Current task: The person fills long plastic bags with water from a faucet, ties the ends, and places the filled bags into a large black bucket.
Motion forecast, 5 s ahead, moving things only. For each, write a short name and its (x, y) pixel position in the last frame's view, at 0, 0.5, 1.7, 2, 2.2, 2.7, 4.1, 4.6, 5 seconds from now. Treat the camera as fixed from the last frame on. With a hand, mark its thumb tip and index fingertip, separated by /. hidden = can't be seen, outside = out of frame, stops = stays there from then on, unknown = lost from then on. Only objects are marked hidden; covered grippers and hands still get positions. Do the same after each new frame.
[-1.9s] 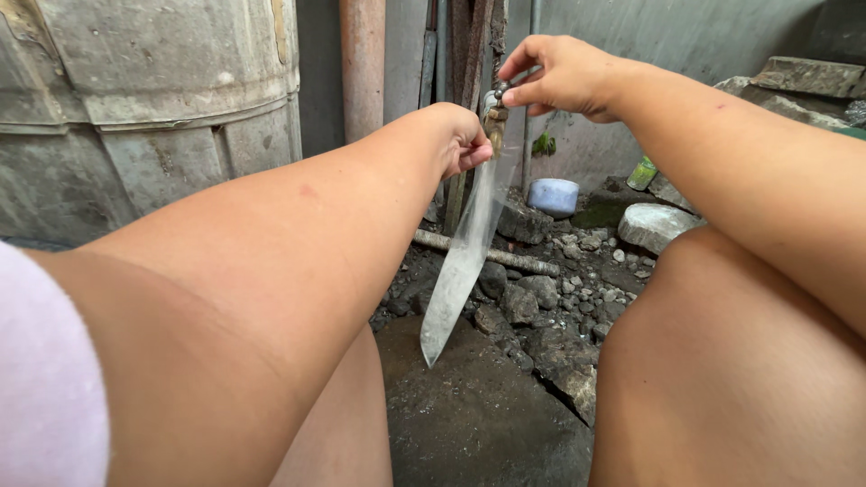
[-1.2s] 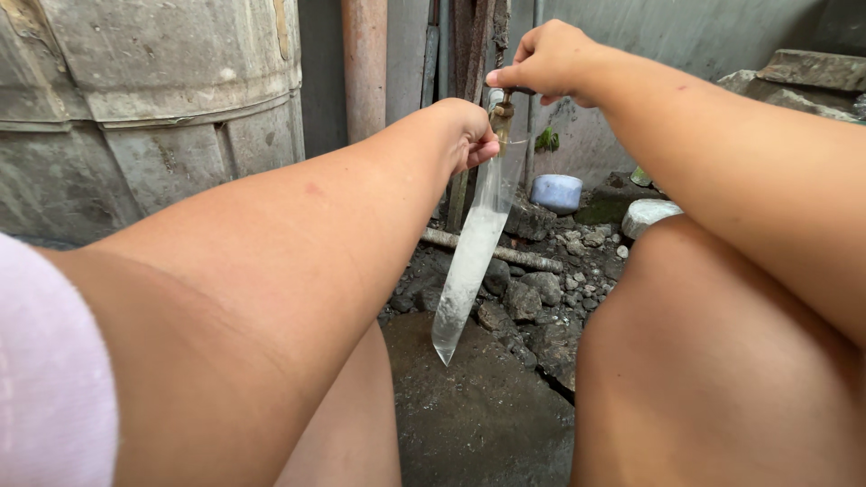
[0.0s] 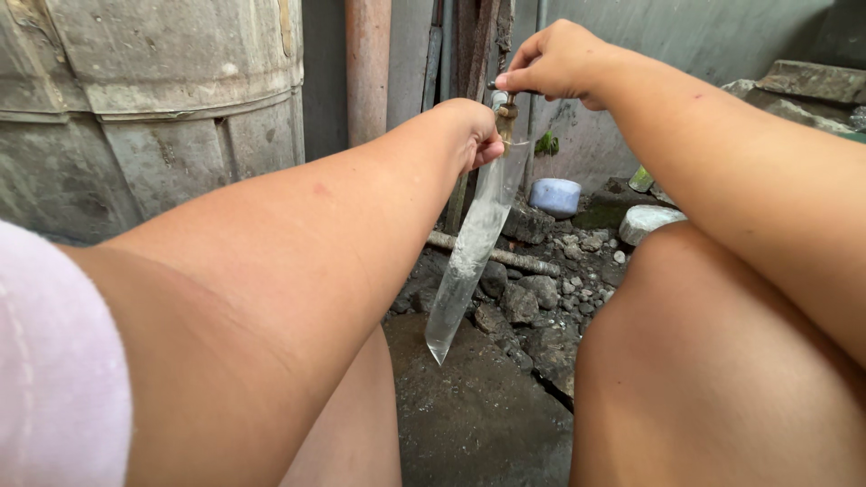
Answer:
long clear plastic bag: (471, 250) (474, 253) (436, 290) (412, 242) (408, 219) (430, 210) (437, 211) (496, 205) (473, 213)
left hand: (494, 138)/(498, 133) (492, 139)/(494, 134) (428, 133)/(420, 125) (439, 32)/(431, 41) outside (490, 43)/(501, 99) (485, 45)/(510, 37) outside outside/(565, 35)
right hand: (500, 88)/(513, 85) (497, 74)/(507, 78) (493, 150)/(489, 161) (464, 54)/(453, 72) outside/(461, 1) outside outside/(451, 19) unknown

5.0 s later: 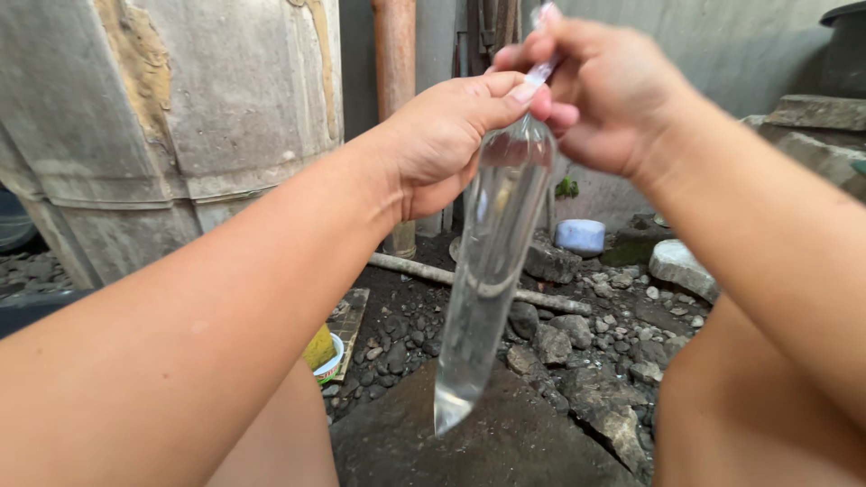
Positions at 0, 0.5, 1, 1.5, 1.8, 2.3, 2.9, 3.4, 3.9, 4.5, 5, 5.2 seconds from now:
long clear plastic bag: (490, 257) (466, 242) (451, 233) (480, 215) (458, 207) (468, 236) (472, 270) (510, 327) (507, 310) (581, 248) outside (563, 188)
left hand: (535, 92)/(548, 122) (489, 46)/(506, 52) (399, 32)/(411, 35) (413, 14)/(414, 19) (445, 3)/(449, 7) (412, 54)/(423, 52) (492, 73)/(492, 63) (547, 156)/(542, 145) (589, 92)/(593, 117) (672, 162)/(664, 144) (708, 51)/(692, 55) (691, 59)/(683, 69)
right hand: (550, 15)/(541, 59) (461, 290)/(453, 259) (532, 371)/(500, 351) (561, 358)/(516, 386) (489, 382)/(493, 335) (533, 370)/(495, 363) (505, 365)/(516, 388) (580, 129)/(542, 127) (622, 50)/(589, 56) (808, 149)/(781, 162) (758, 62)/(744, 71) (764, 93)/(729, 108)

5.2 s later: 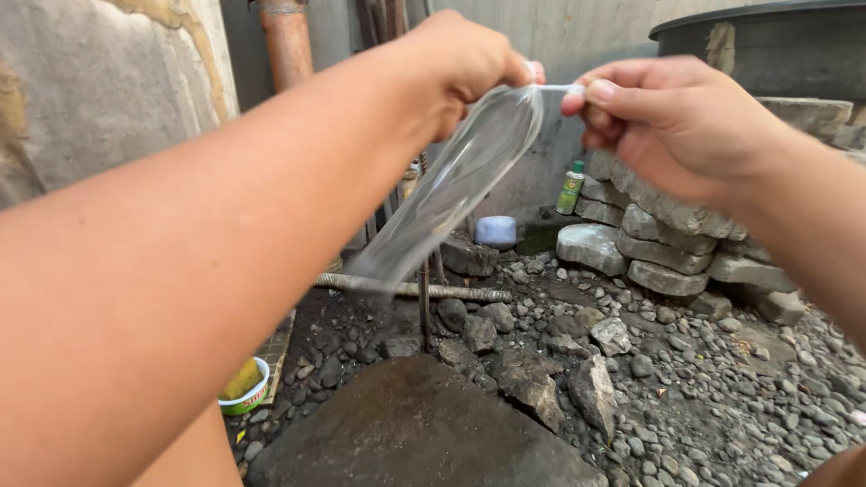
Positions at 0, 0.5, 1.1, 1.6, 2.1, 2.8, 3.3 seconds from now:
long clear plastic bag: (453, 183) (394, 255) (333, 320) outside outside outside outside
left hand: (538, 67)/(535, 75) (441, 46)/(441, 47) (288, 154)/(282, 134) outside outside outside outside
right hand: (578, 89)/(559, 102) (462, 70)/(448, 77) (302, 114)/(291, 122) outside outside outside outside

